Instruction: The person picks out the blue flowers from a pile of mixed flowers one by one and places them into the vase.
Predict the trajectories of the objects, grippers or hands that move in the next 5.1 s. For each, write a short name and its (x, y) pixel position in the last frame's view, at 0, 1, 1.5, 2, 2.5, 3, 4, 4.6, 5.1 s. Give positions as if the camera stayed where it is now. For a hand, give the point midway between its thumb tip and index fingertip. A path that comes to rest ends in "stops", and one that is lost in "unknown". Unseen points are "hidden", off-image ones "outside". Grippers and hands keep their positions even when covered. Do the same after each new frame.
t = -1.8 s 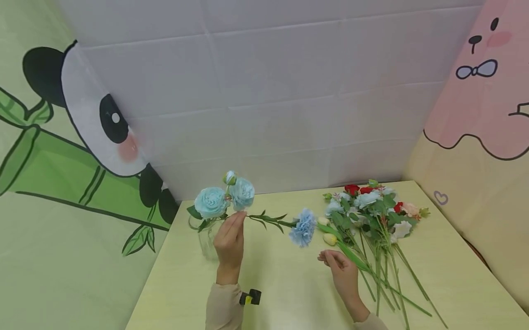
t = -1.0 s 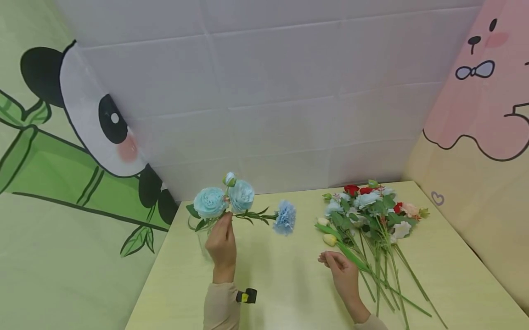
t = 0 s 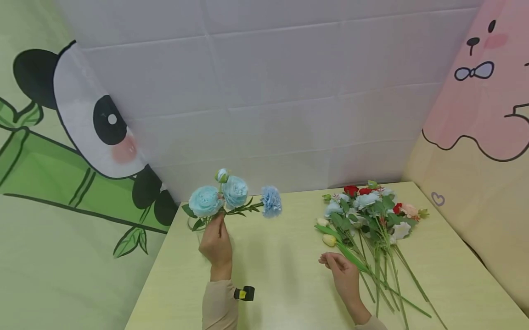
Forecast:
blue carnation stem: (266, 203) (265, 220) (245, 234) (239, 236) (233, 239) stops
left hand: (215, 215) (214, 220) (209, 221) (204, 224) (200, 228) (199, 230) (205, 233) (213, 239) (219, 243)

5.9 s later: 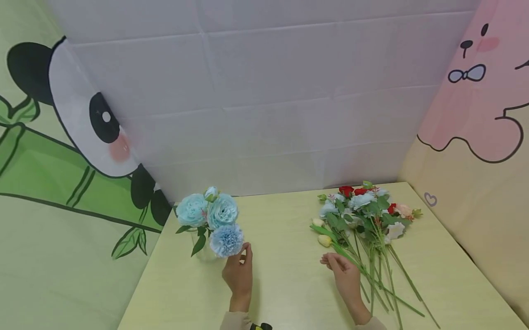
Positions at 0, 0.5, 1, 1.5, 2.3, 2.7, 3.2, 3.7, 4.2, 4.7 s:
left hand: (242, 245) (258, 249) (265, 248) (272, 250) (273, 252) (273, 252) stops
right hand: (318, 253) (323, 252) (327, 252) (331, 251) (347, 250) (359, 251) (371, 254) (387, 250) (384, 258) (379, 256)

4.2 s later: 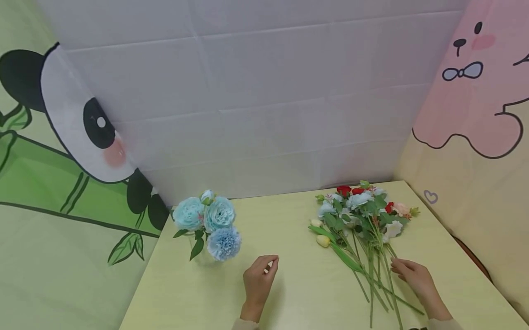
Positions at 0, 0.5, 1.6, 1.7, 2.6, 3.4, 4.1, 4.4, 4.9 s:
light blue peony stem with two blooms and a bud: (366, 212) (366, 212) (373, 209) (373, 207) (388, 193) (387, 188) (363, 192) (355, 194) (341, 197)
left hand: (270, 257) (270, 258) (268, 259) (267, 259) (268, 261) (269, 260) (271, 258) (273, 254) (288, 256)
right hand: (383, 257) (378, 256) (375, 254) (373, 253) (380, 242) (371, 240) (354, 245) (349, 247) (333, 251)

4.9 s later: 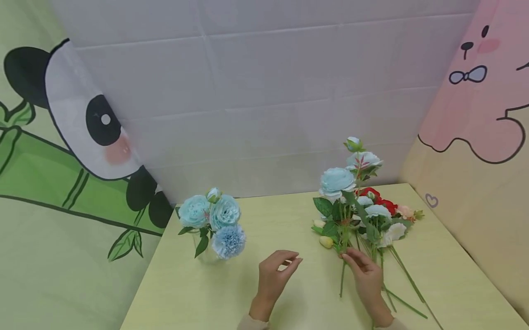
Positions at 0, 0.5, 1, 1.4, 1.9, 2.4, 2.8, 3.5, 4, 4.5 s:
light blue peony stem with two blooms and a bud: (345, 198) (323, 207) (309, 210) (299, 214) (294, 217) (292, 218) (301, 216) (290, 217) (303, 229) (307, 233)
left hand: (291, 256) (309, 261) (305, 255) (302, 255) (301, 255) (298, 253) (299, 251) (289, 246) (281, 248) (276, 245)
right hand: (336, 252) (324, 259) (315, 261) (310, 264) (306, 264) (304, 264) (301, 263) (315, 255) (344, 250) (348, 253)

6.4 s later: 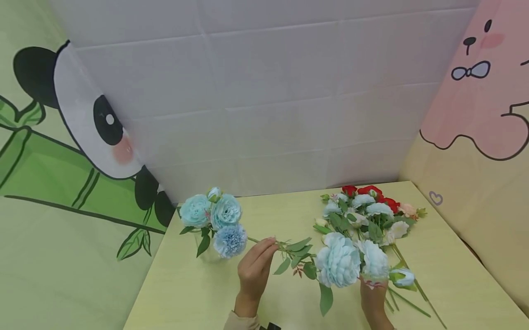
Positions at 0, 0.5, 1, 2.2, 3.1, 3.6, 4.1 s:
light blue peony stem with two blooms and a bud: (325, 258) (315, 252) (304, 242) (257, 183) (256, 179) (253, 176) (249, 178)
left hand: (270, 246) (261, 242) (253, 237) (222, 202) stops

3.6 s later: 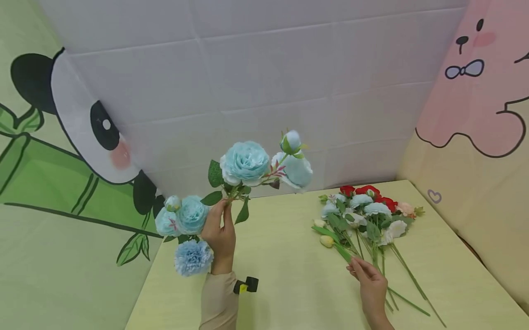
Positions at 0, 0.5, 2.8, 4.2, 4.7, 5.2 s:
light blue peony stem with two blooms and a bud: (249, 179) (245, 180) hidden (212, 196) (192, 199) (210, 195)

